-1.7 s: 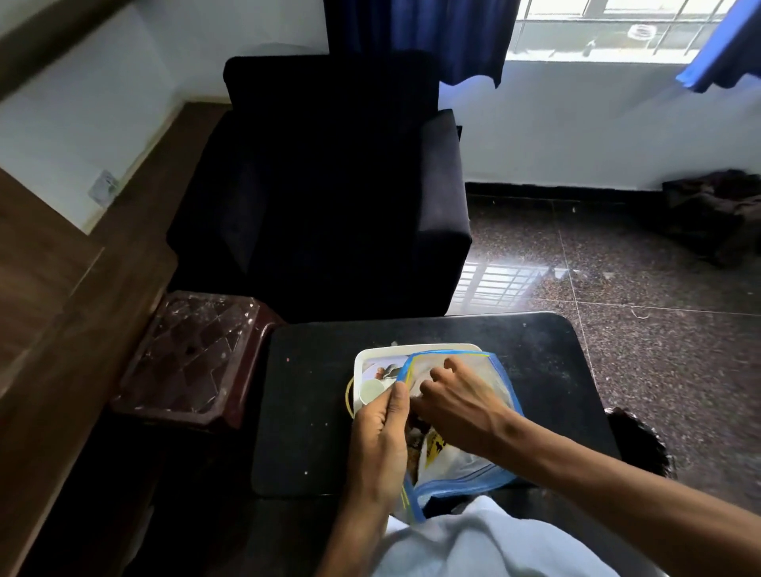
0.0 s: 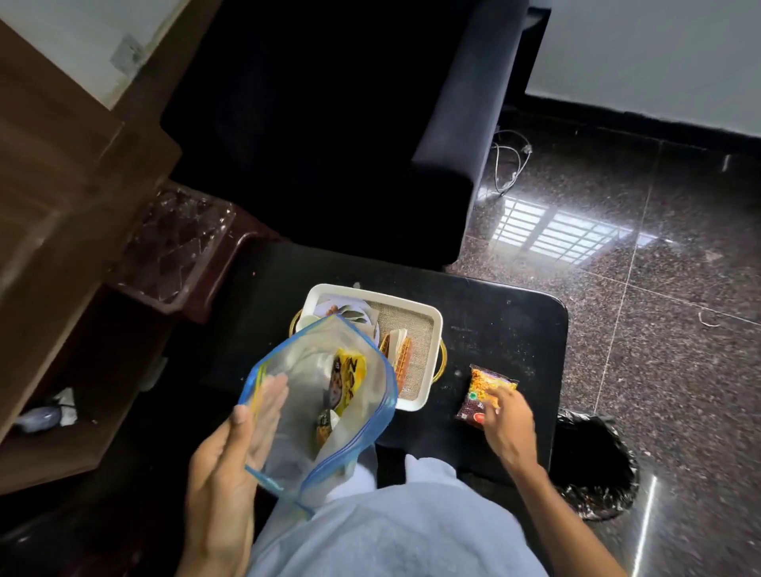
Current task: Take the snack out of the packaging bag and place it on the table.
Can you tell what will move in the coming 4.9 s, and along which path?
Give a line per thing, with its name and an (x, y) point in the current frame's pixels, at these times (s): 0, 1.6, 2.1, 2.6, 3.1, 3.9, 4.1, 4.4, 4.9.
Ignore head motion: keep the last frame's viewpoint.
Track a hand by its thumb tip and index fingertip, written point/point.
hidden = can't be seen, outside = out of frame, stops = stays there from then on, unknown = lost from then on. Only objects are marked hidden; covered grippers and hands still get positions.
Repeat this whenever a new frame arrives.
clear zip bag with blue seal: (319, 410) (258, 396) (301, 387) (343, 378) (382, 369) (325, 407) (308, 414) (295, 395) (356, 389)
green snack packet: (326, 426) (403, 382) (504, 342) (500, 352) (495, 362) stops
yellow Zoff soya chunks packet: (346, 381) (244, 389) (299, 378) (351, 368) (401, 358) (361, 356) (339, 363) (292, 376) (496, 278)
left hand: (247, 401)/(276, 384) (218, 355)/(256, 373) unknown
right hand: (490, 400)/(489, 393) (402, 411)/(347, 343) (527, 361)/(509, 331) unknown

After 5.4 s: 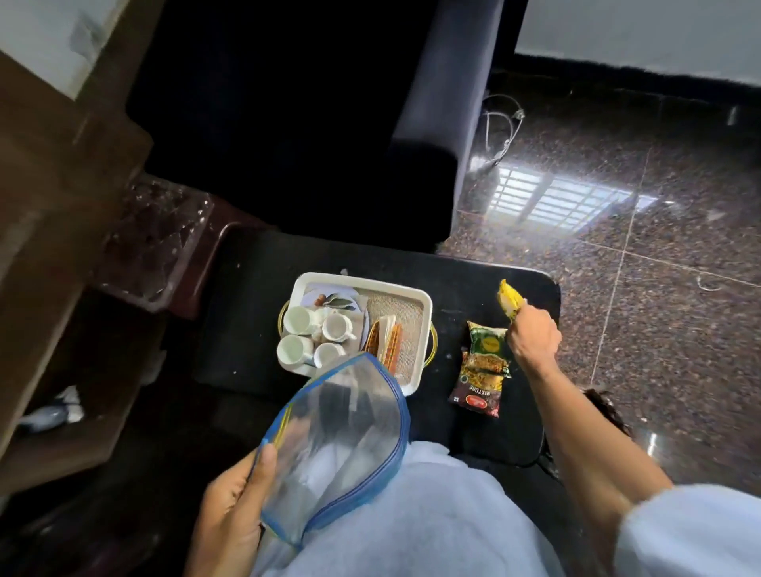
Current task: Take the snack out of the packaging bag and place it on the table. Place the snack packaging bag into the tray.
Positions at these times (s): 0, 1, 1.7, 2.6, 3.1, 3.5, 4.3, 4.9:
clear zip bag with blue seal: (335, 450) (377, 413) (405, 405) (438, 465) (572, 474) (626, 456) (573, 433) hidden
yellow Zoff soya chunks packet: (510, 300) (506, 337) stops
left hand: (275, 448)/(306, 427) (320, 400)/(357, 382) (308, 461)/(335, 386) (365, 420)/(364, 396) (581, 507)/(569, 457) (614, 461)/(624, 433) (543, 390)/(551, 383) (491, 330)/(461, 305)
right hand: (524, 319)/(522, 321) (400, 435)/(429, 340) (411, 406)/(406, 393) (427, 482)/(457, 448) (564, 526)/(577, 471) (618, 472)/(641, 458) (588, 409)/(591, 406) (519, 347)/(535, 345)

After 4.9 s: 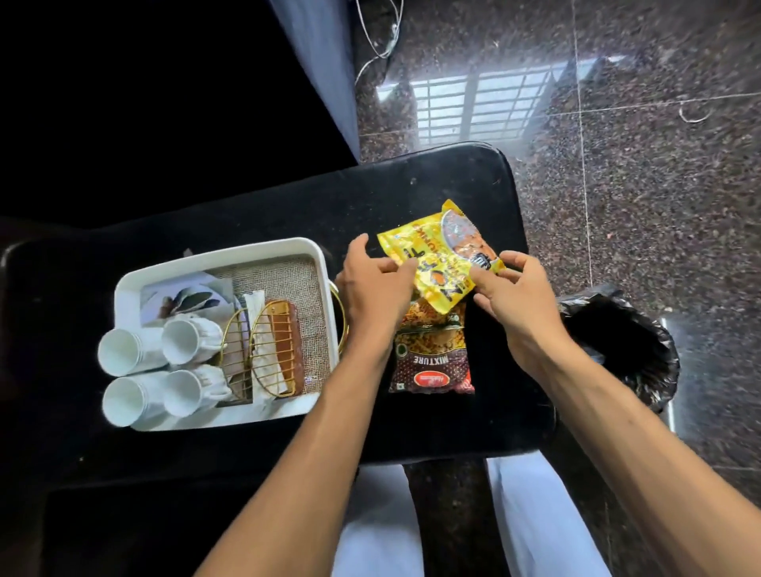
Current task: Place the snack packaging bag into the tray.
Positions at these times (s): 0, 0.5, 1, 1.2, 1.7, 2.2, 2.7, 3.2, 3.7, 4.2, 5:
green snack packet: (426, 315) (426, 315) (426, 315) (426, 315) (426, 315) (426, 315) (426, 315) (426, 315) (398, 278) (272, 244) (219, 255)
yellow Zoff soya chunks packet: (440, 256) (447, 199) (241, 260) (168, 258) (136, 267) (168, 274) (138, 270) stops
left hand: (413, 255)/(358, 233) (410, 229)/(411, 184) (120, 258)/(70, 175) (61, 281)/(82, 244) (87, 282)/(81, 278) (106, 285)/(113, 285) (78, 279)/(89, 270) (361, 286)/(372, 268) (377, 290)/(382, 276) (249, 265)/(233, 195) (187, 266)/(192, 259)
right hand: (469, 266)/(495, 255) (474, 230)/(515, 173) (216, 278)/(218, 264) (130, 259)/(121, 246) (111, 246)/(124, 241) (135, 257)/(159, 245) (155, 252)/(179, 230) (408, 292)/(453, 269) (391, 288)/(416, 271) (290, 259)/(255, 206) (197, 259)/(218, 239)

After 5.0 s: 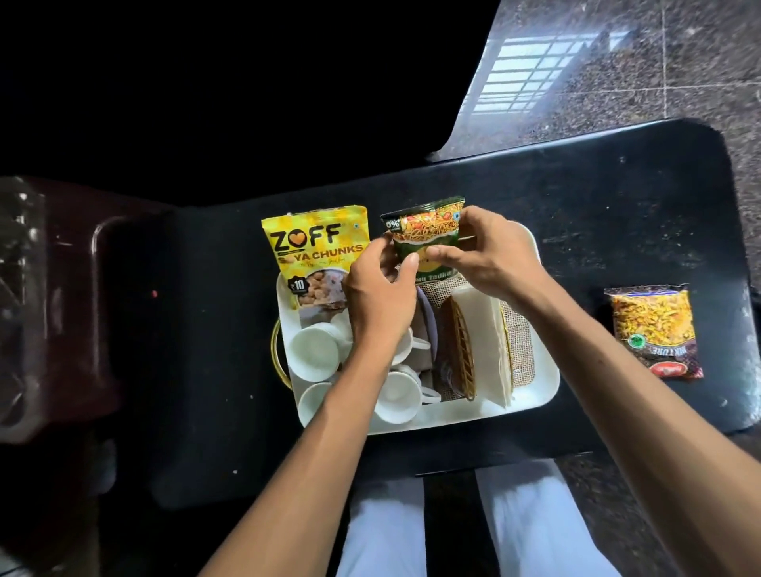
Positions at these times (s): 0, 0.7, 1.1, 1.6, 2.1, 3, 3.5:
brown Mixture snack packet: (654, 331) (654, 331) (647, 324) (636, 325) (626, 289) (505, 227) (495, 233)
left hand: (412, 255)/(408, 246) (423, 255)/(394, 226) (634, 274)/(623, 238) (660, 328)/(642, 295) (641, 298)/(658, 257) (495, 244)/(491, 236) (497, 239)/(455, 215)
right hand: (426, 246)/(437, 223) (443, 240)/(459, 211) (640, 314)/(648, 295) (652, 344)/(675, 321) (683, 305)/(665, 273) (515, 230)/(539, 203) (510, 233)/(531, 209)

